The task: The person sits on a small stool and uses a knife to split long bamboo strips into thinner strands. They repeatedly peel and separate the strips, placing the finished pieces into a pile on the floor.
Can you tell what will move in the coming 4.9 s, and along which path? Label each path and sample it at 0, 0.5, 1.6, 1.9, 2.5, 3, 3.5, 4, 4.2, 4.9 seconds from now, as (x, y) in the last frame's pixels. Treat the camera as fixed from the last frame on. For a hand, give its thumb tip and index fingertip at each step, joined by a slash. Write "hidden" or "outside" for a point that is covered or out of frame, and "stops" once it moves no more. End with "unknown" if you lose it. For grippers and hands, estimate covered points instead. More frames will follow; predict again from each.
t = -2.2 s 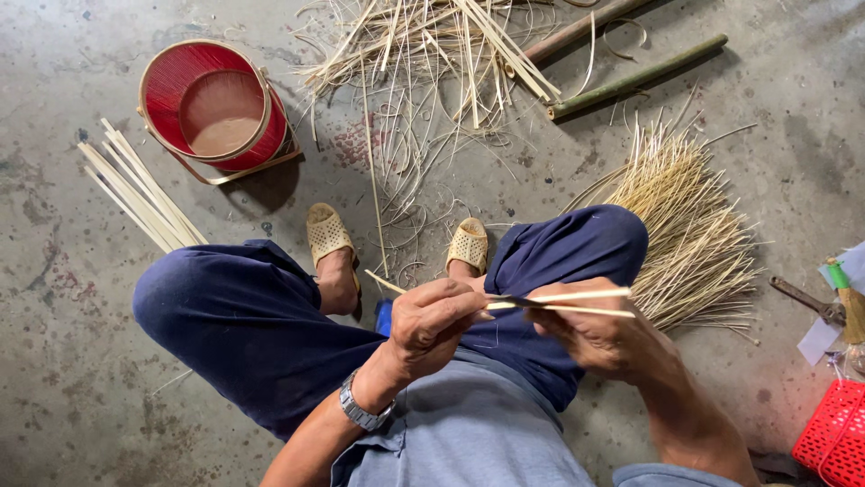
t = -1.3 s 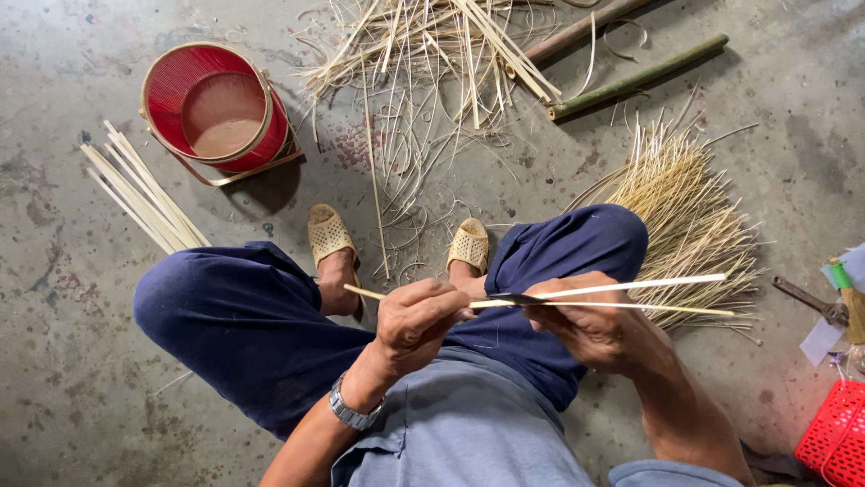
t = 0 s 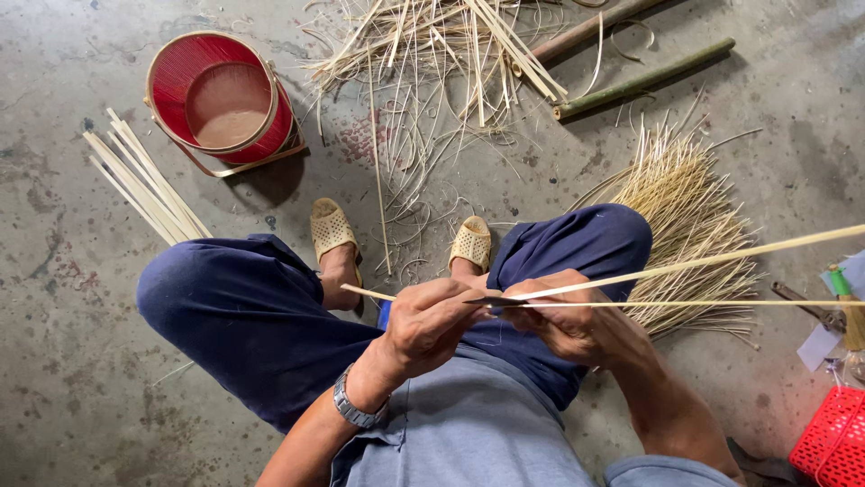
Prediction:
wooden-handled knife: (506, 302) (516, 293) (514, 288) (483, 299) (511, 283) (475, 292) (504, 277) (500, 276) (500, 274) (469, 285)
long bamboo strip: (568, 291) (572, 280) (575, 270) (579, 263) (607, 254) (605, 234) (624, 235) (623, 220) (622, 218) (634, 200)
left hand: (487, 313)/(495, 292) (459, 314)/(459, 303) (453, 309)/(452, 302) (464, 310)/(468, 298) (440, 310)/(437, 299) (466, 306)/(466, 291) (438, 305)/(438, 291) (441, 305)/(440, 296) (441, 306)/(438, 296) (452, 301)/(457, 291)
right hand: (510, 319)/(507, 308) (519, 315)/(515, 296) (517, 306)/(504, 290) (498, 314)/(482, 302) (516, 305)/(499, 284) (494, 306)/(474, 294) (508, 294)/(494, 279) (502, 295)/(496, 289) (500, 295)/(495, 289) (477, 302)/(468, 295)

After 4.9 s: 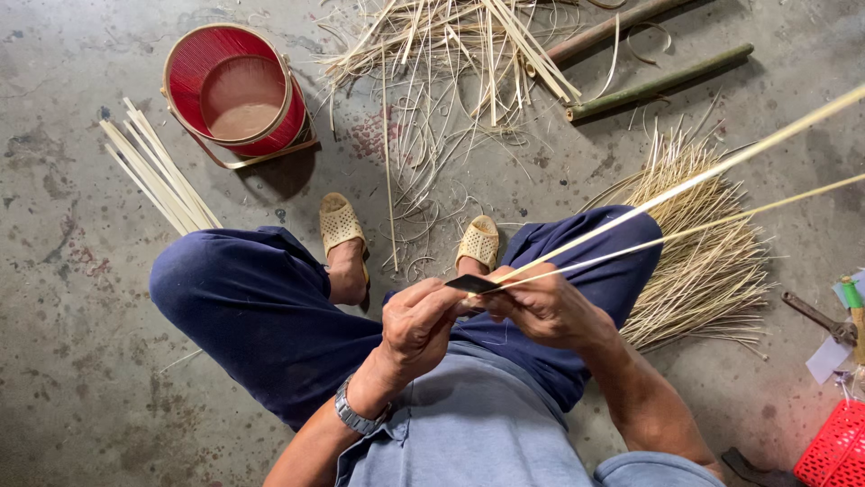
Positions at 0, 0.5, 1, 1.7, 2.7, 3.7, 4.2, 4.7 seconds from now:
wooden-handled knife: (480, 285) (501, 280) (473, 287) (467, 304) (529, 275) (640, 323) (517, 295) (540, 294)
long bamboo strip: (649, 207) (647, 226) (653, 223) (559, 170) (434, 112) (362, 60) (375, 78) (301, 156)
thin bamboo strand: hidden hidden hidden (639, 163) hidden (733, 203) hidden hidden
left hand: (463, 301)/(468, 290) (446, 304)/(449, 294) (461, 306)/(464, 296) (514, 265)/(517, 263) (453, 128)/(461, 121) (421, 163)/(424, 152) (453, 184)/(461, 162) (186, 4)/outside
right hand: (488, 303)/(479, 296) (506, 296)/(495, 287) (481, 302)/(471, 300) (477, 324)/(465, 309) (495, 271)/(486, 257) (625, 289)/(625, 311) (496, 298)/(498, 288) (453, 285)/(461, 260)

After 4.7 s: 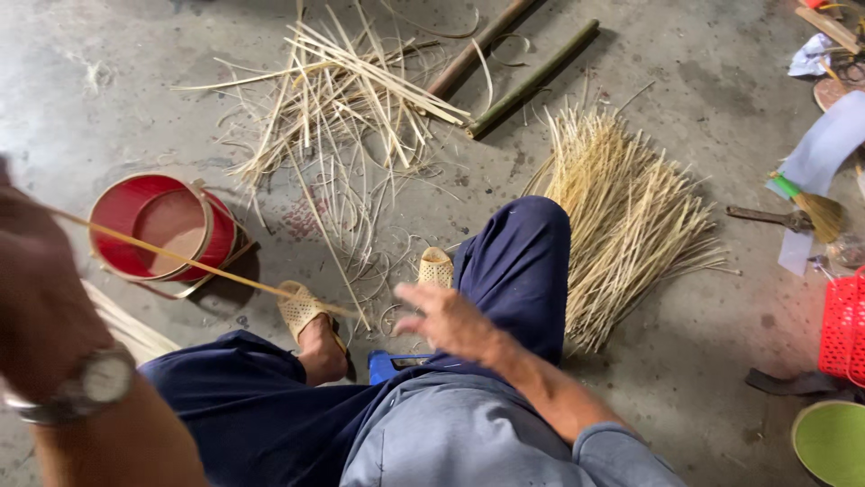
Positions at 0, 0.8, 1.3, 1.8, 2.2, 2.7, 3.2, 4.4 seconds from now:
wooden-handled knife: (467, 296) (491, 277) (468, 323) (464, 328) (464, 328) (471, 346) (452, 339) (461, 342)
long bamboo strip: (203, 266) (354, 300) (356, 297) (362, 298) (361, 297) (354, 301) (354, 306) (348, 309)
left hand: (37, 187)/(15, 172) (437, 289)/(428, 258) (435, 331)/(429, 303) (435, 338)/(430, 312) (437, 337)/(432, 311) (426, 352)/(415, 331) stops
right hand: (401, 318)/(401, 293) (468, 277)/(448, 271) (470, 328)/(456, 312) (461, 342)/(442, 324) (465, 342)/(441, 323) (470, 359)/(442, 334) (456, 354)/(431, 337) (464, 353)/(443, 332)

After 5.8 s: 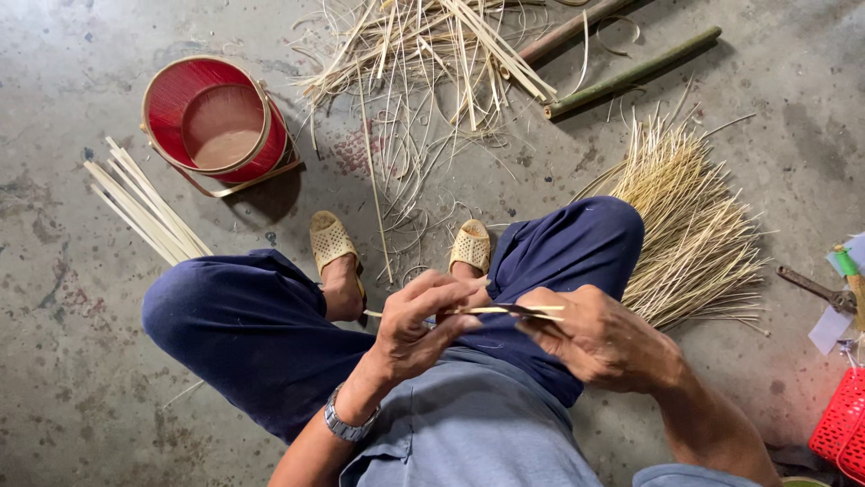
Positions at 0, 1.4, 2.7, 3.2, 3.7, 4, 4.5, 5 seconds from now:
wooden-handled knife: (534, 314) (526, 304) (509, 313) (525, 305) (506, 303) (519, 298) (507, 299) (496, 298)
long bamboo strip: (462, 311) (511, 307) (555, 303) (569, 291) (572, 290) (573, 288) (577, 269) (580, 277)
left hand: (475, 319)/(476, 294) (477, 317)/(480, 307) (491, 323)/(496, 306) (466, 320)/(472, 307) (481, 325)/(491, 296) (464, 315)/(464, 303) (467, 317)/(467, 311) (470, 330)/(476, 303)
right hand: (525, 334)/(520, 320) (528, 323)/(523, 316) (519, 329)/(509, 319) (526, 325)/(518, 314) (511, 322)/(507, 316) (525, 317)/(518, 311) (517, 320)/(501, 308) (509, 317)/(493, 307)

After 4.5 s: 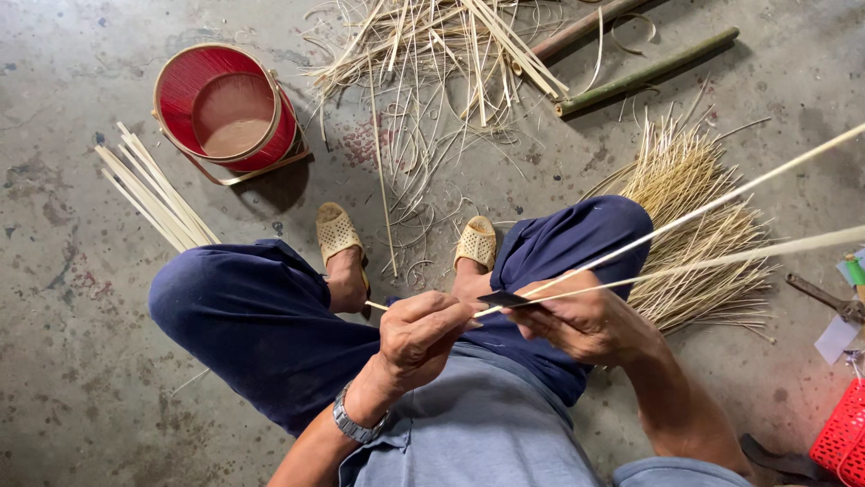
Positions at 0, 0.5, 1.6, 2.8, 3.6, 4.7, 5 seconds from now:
wooden-handled knife: (511, 300) (500, 299) (568, 259) (570, 273) (582, 283) (610, 279) (622, 276)
long bamboo strip: (581, 271) (584, 279) (602, 165) (522, 170) (462, 183) (393, 223) (403, 215)
thin bamboo strand: hidden hidden (710, 131) (668, 171) (638, 221) (633, 235) (631, 240)
left hand: (470, 317)/(470, 311) (473, 330)/(479, 303) (469, 298)/(464, 287) (465, 274)/(478, 263) (441, 267)/(452, 259) (421, 276)/(431, 273) (419, 277)/(429, 265)
right hand: (520, 321)/(504, 309) (512, 318)/(496, 308) (526, 248)/(528, 239) (523, 255)/(520, 262) (536, 263)/(537, 267) (570, 252)/(565, 262) (586, 249)/(583, 259)

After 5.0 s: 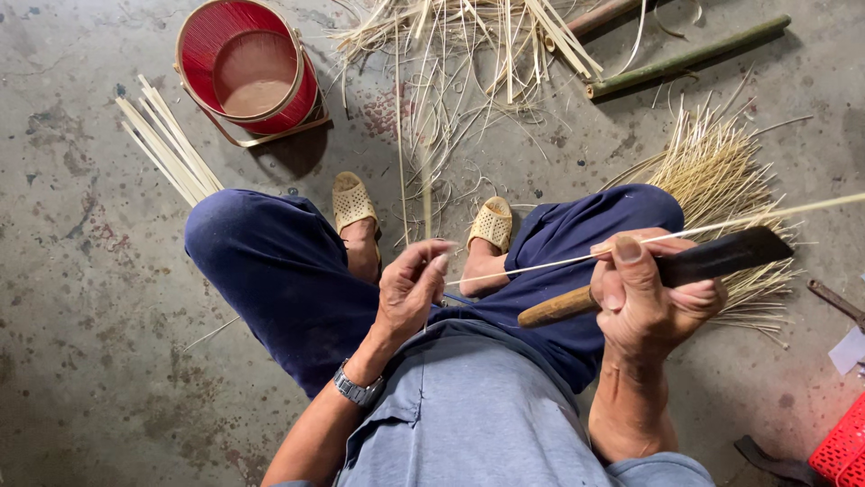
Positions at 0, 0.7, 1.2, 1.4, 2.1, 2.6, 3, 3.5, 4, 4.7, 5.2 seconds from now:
wooden-handled knife: (662, 272) (688, 262) (761, 274) (819, 272) (779, 258) (537, 269) (578, 291) (609, 304) (568, 330) stops
long bamboo strip: (427, 196) (439, 186) (399, 147) (358, 117) (356, 131) (410, 122) (463, 89) (465, 250) stops
thin bamboo strand: (669, 235) (658, 233) (679, 246) (718, 233) hidden hidden hidden hidden hidden hidden hidden
left hand: (439, 260)/(450, 248) (428, 262)/(437, 262) (394, 247)/(404, 241) (385, 239)/(392, 235) (399, 239)/(403, 224) (466, 219)/(468, 207) (479, 226)/(482, 218) (529, 299)/(540, 283) (538, 323)/(548, 299) stops
right hand: (627, 241)/(621, 252) (660, 223)/(643, 247) (801, 220)/(802, 241) outside (783, 206)/(775, 212) (507, 269)/(500, 266) (543, 277)/(535, 294) (601, 305)/(567, 293) (564, 338)/(555, 321) (558, 343)/(553, 324) (557, 341)/(553, 321)

